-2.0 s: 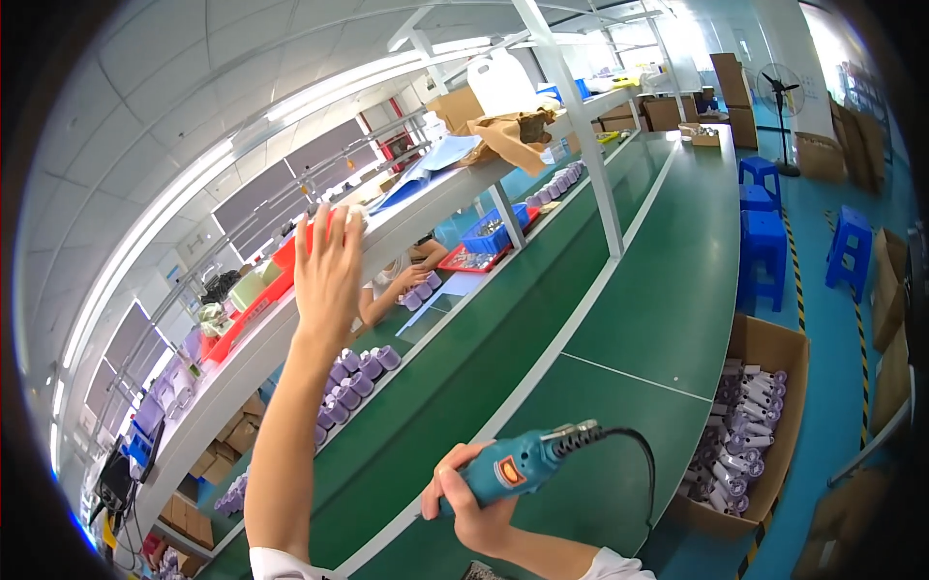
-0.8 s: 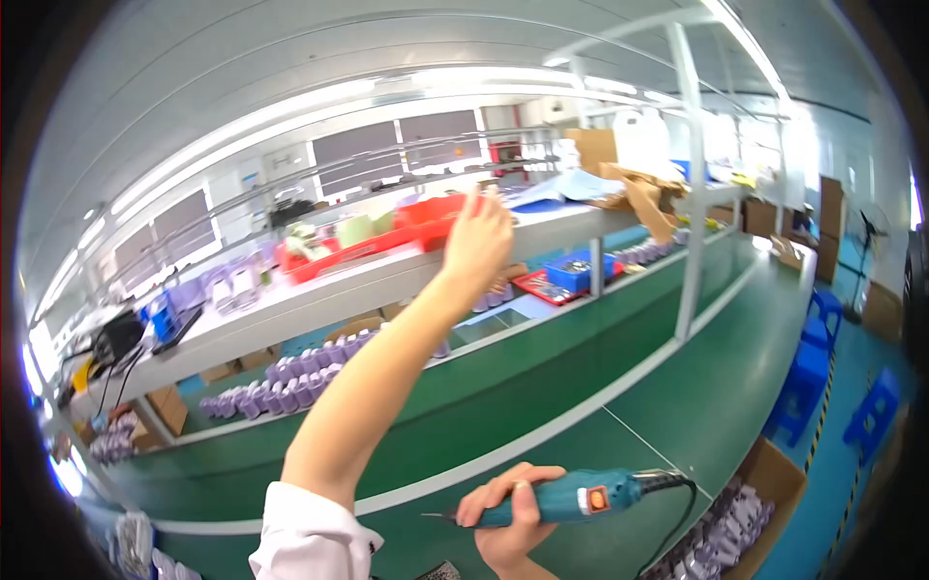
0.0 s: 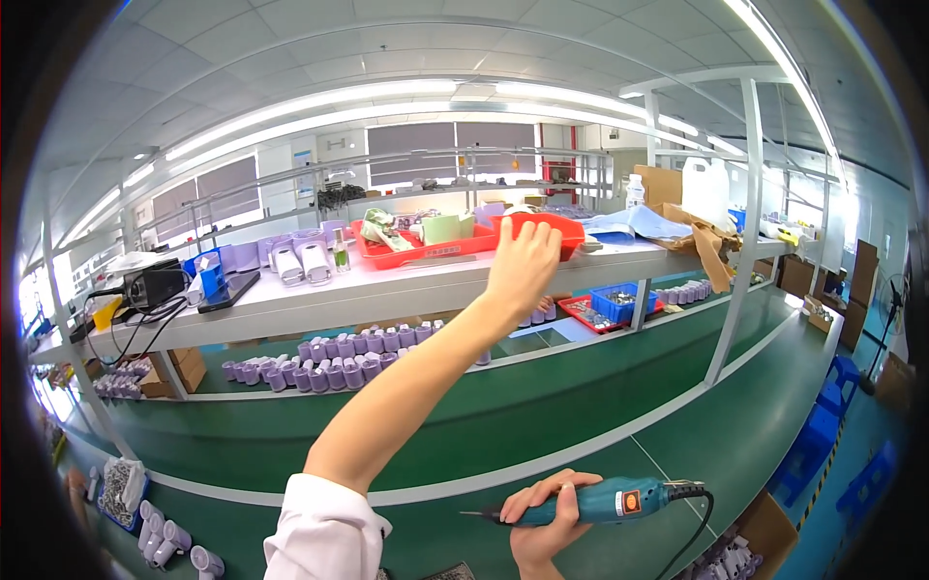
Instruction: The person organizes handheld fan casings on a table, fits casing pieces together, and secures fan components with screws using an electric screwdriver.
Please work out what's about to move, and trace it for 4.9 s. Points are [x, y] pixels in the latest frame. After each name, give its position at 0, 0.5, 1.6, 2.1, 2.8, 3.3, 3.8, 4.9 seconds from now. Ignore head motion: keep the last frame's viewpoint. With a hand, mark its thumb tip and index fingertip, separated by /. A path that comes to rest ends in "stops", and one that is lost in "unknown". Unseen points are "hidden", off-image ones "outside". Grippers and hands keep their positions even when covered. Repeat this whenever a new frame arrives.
teal electric screwdriver: [598, 502] [600, 501] [487, 520] [490, 513] [527, 515] [523, 529] [511, 543] [511, 561]
lavender handheld fan: [206, 564] [206, 564] [206, 564] [206, 564] [207, 570] [213, 575] [275, 556] [292, 564]
left hand: [556, 270]/[547, 241] [568, 247]/[568, 223] [148, 571]/[143, 557] [173, 528]/[168, 513] [201, 567]/[188, 563] outside [292, 566]/[281, 560] outside
right hand: [570, 485]/[565, 479] [569, 483]/[567, 475] [449, 504]/[460, 498] [466, 509]/[480, 511] [498, 506]/[506, 506] [494, 520]/[500, 518] [489, 527]/[497, 526] [500, 539]/[510, 536]

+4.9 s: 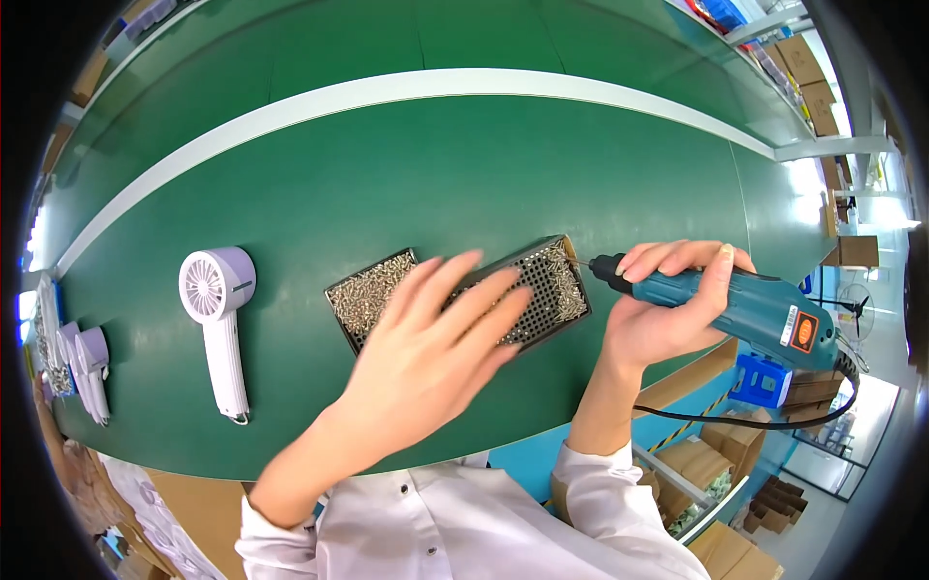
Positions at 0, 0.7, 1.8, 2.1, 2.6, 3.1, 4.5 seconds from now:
teal electric screwdriver: [730, 304] [746, 312] [737, 291] [665, 332] [610, 366] [602, 383] [534, 463]
lavender handheld fan: [221, 319] [221, 319] [230, 315] [236, 280] [273, 260] [266, 262] [293, 273]
left hand: [491, 348]/[512, 298] [555, 319]/[569, 265] [247, 333]/[220, 316] [260, 299]/[239, 291] [287, 280]/[307, 248] [292, 293]/[298, 248] [320, 316]/[325, 269]
right hand: [729, 251]/[724, 243] [745, 262]/[735, 253] [745, 239]/[715, 240] [764, 352]/[621, 206] [701, 453]/[606, 247] [590, 328]/[596, 285] [611, 498]/[565, 409]

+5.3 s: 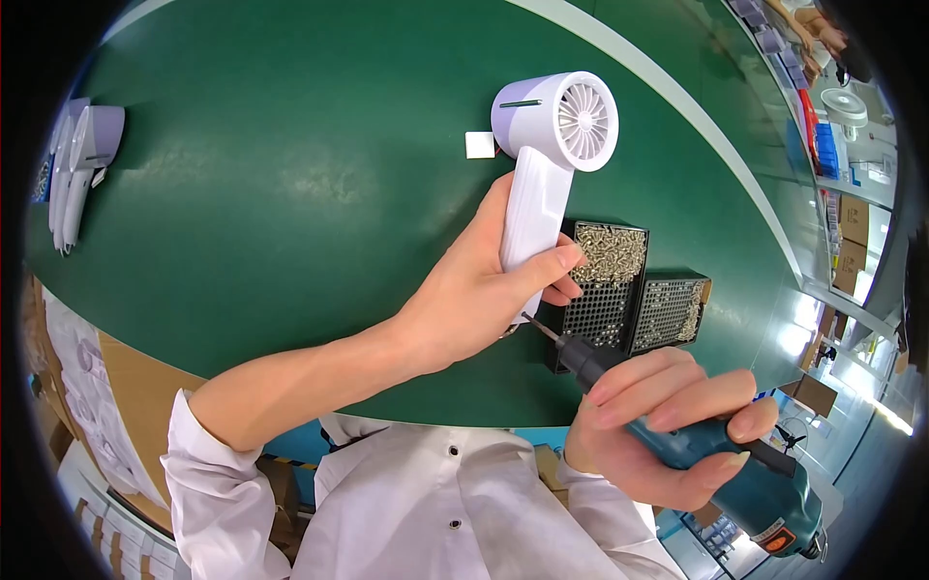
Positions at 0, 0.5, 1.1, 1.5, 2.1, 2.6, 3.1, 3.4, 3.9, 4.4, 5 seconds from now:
teal electric screwdriver: [704, 452] [712, 483] [761, 401] [761, 399] [769, 402] [768, 398] [754, 464] [719, 495] [663, 499] [734, 497] [728, 439]
lavender handheld fan: [543, 177] [537, 175] [469, 325] [452, 333] [430, 333] [452, 335] [493, 334] stops
left hand: [578, 248]/[551, 201] [575, 249]/[547, 189] [389, 361]/[448, 308] [376, 370]/[431, 317] [370, 371]/[407, 318] [383, 378]/[440, 334] [411, 374]/[500, 343] [421, 373]/[505, 341] [424, 380]/[507, 349] [415, 374]/[503, 343] [413, 381]/[498, 347]
right hand: [723, 485]/[745, 414] [734, 548]/[772, 475] [785, 378]/[792, 350] [782, 384]/[788, 351] [778, 388]/[781, 359] [773, 368]/[779, 346] [801, 505]/[822, 443] [758, 562]/[804, 473] [683, 500]/[698, 415] [772, 536]/[807, 466] [747, 433]/[755, 395]

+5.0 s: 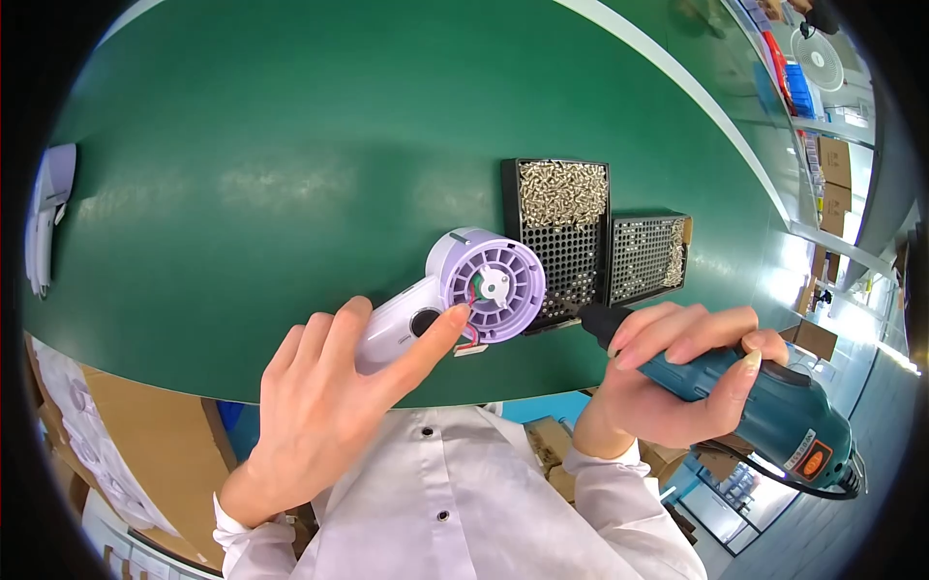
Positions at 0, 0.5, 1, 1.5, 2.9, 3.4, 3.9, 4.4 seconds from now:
teal electric screwdriver: [733, 389] [735, 417] [701, 490] [662, 513] [779, 318] [783, 329] [770, 344] [772, 333]
lavender handheld fan: [450, 299] [451, 301] [453, 303] [454, 304] [430, 306] [436, 301] [440, 301] [444, 302]
right hand: [756, 378]/[759, 331] [771, 425]/[785, 367] [742, 550]/[774, 467] [627, 538]/[679, 449] [788, 274]/[774, 268] [800, 297]/[790, 277] [784, 311]/[784, 286] [784, 289]/[771, 277]

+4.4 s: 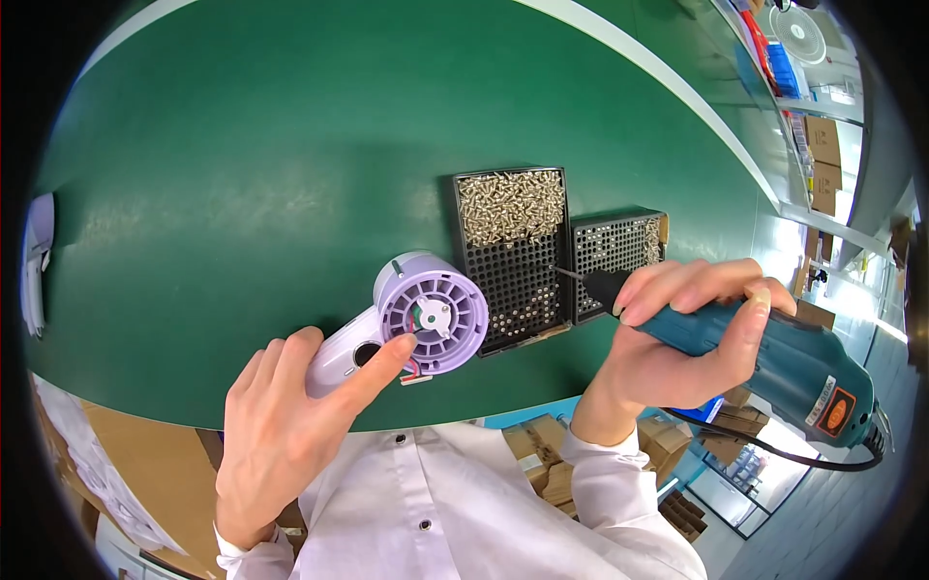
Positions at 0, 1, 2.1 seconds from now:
teal electric screwdriver: [755, 352] [726, 505] [679, 474]
left hand: [338, 390]/[392, 342] [337, 387]/[409, 337] [349, 387]/[418, 341]
right hand: [768, 303]/[755, 286] outside/[830, 476] [698, 502]/[732, 369]

